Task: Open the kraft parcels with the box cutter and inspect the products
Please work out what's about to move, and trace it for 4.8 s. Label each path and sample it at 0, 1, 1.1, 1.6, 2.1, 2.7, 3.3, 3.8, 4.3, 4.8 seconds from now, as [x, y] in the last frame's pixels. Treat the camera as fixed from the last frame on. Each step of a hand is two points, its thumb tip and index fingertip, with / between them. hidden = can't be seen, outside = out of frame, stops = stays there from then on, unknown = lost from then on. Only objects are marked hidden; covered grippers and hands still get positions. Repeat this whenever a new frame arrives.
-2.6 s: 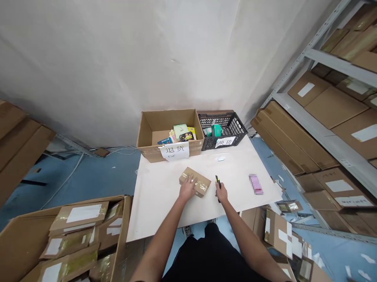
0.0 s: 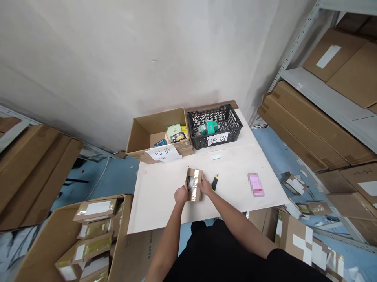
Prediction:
small taped kraft parcel: [194, 184] [191, 186] [193, 186] [192, 185] [194, 186] [197, 188] [196, 185] [195, 183] [191, 181] [163, 186]
small green product carton: hidden hidden hidden hidden hidden hidden [196, 187] [196, 185] [193, 173] [197, 174]
right hand: [198, 184]/[202, 172] [202, 185]/[198, 182] [203, 184]/[199, 178] [200, 178]/[197, 165] [200, 184]/[199, 167] [204, 198]/[194, 182] [201, 176]/[196, 172] [193, 184]/[192, 172] [196, 177]/[193, 166] [196, 178]/[197, 169]

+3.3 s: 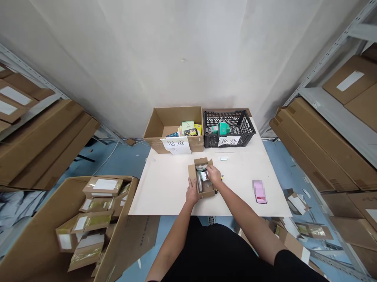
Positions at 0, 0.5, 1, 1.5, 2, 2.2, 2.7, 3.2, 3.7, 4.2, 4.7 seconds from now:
small taped kraft parcel: [203, 178] [202, 177] [199, 173] [172, 173] [168, 175] stops
small green product carton: [201, 182] [201, 180] [203, 167] [204, 170] [203, 173] [204, 172] [203, 172] [204, 171] [209, 180] stops
white product bottle: hidden hidden hidden hidden hidden hidden [203, 170] [204, 152] [205, 144] [213, 154] [214, 151]
left hand: [202, 198]/[195, 178] [203, 197]/[195, 178] [195, 192]/[195, 188] [166, 191]/[169, 190] [197, 177]/[197, 166] [203, 173]/[206, 166] [203, 179]/[202, 165] [201, 179]/[199, 162] [214, 152]/[195, 126] [220, 145]/[199, 118] [220, 146]/[199, 119]
right hand: [208, 171]/[204, 168] [199, 178]/[200, 167] [205, 170]/[204, 160] [203, 172]/[205, 164] [208, 171]/[208, 165] [210, 170]/[208, 165] [202, 175]/[204, 171] [206, 148]/[208, 142] [206, 150]/[213, 127] [210, 169]/[222, 137] [210, 170]/[225, 139]

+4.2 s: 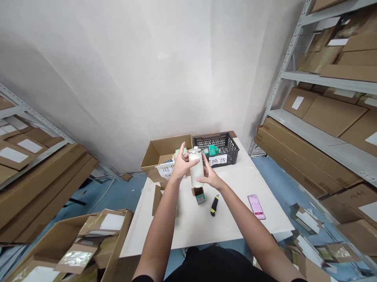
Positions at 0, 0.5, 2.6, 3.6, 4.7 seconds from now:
small green product carton: [200, 195] [200, 195] [199, 197] [198, 160] [212, 148]
right hand: [194, 180]/[204, 154] [196, 182]/[207, 156] [201, 192]/[202, 192] [198, 158]/[198, 153] [197, 155]/[197, 147]

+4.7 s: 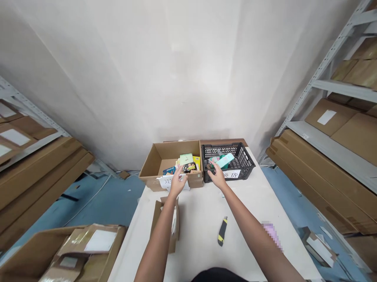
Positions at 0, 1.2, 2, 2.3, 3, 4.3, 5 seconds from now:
small taped kraft parcel: [165, 222] [172, 220] [276, 219] outside hidden hidden hidden
kraft parcel with shiny yellow tape: [90, 240] [90, 240] hidden hidden hidden [96, 249] [115, 244]
left hand: [186, 175]/[184, 165] [166, 244]/[167, 244] [263, 243]/[267, 239] outside outside outside [95, 259]/[90, 249]
right hand: [209, 171]/[209, 162] [178, 241]/[182, 224] [271, 250]/[273, 248] outside outside outside/[66, 275] [107, 243]/[103, 229]

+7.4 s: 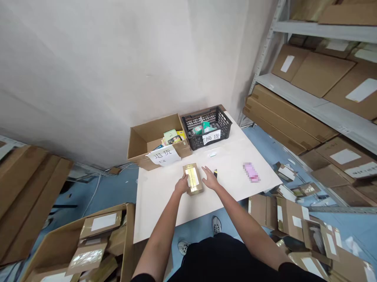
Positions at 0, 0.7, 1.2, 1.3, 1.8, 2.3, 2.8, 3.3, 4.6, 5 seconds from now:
black and yellow box cutter: [215, 175] [217, 177] [203, 169] [196, 168] [195, 176] [199, 196] [217, 181] [220, 173] hidden [222, 170]
kraft parcel with shiny yellow tape: [193, 178] [193, 179] [194, 179] [194, 179] [193, 179] [193, 179] [198, 177] [199, 175] [199, 176] [203, 175]
left hand: [190, 188]/[189, 174] [190, 191]/[191, 173] [192, 192]/[192, 173] [192, 192]/[192, 173] [191, 193]/[192, 173] [189, 190]/[192, 173] [202, 182]/[197, 174] [204, 180]/[202, 172] [205, 181]/[202, 174] [198, 177]/[197, 173]
right hand: [204, 180]/[202, 168] [213, 184]/[217, 175] [202, 173]/[204, 164] [196, 173]/[196, 165] [194, 181]/[193, 172] [202, 205]/[199, 197] [215, 186]/[220, 176] [221, 176]/[219, 171] unknown

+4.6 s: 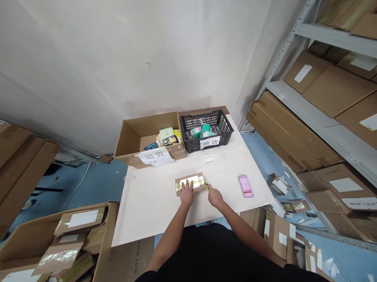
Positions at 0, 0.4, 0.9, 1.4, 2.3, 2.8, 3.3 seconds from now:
black and yellow box cutter: hidden [214, 181] [190, 169] [190, 177] [189, 180] [193, 191] [192, 183]
kraft parcel with shiny yellow tape: [190, 183] [194, 182] [179, 184] [174, 187] [174, 183] [173, 183] [177, 183]
left hand: [195, 189]/[193, 181] [188, 185]/[188, 179] [175, 200]/[177, 195] [175, 202]/[177, 187] [178, 190]/[178, 180] [179, 190]/[179, 180] [170, 186]/[168, 181]

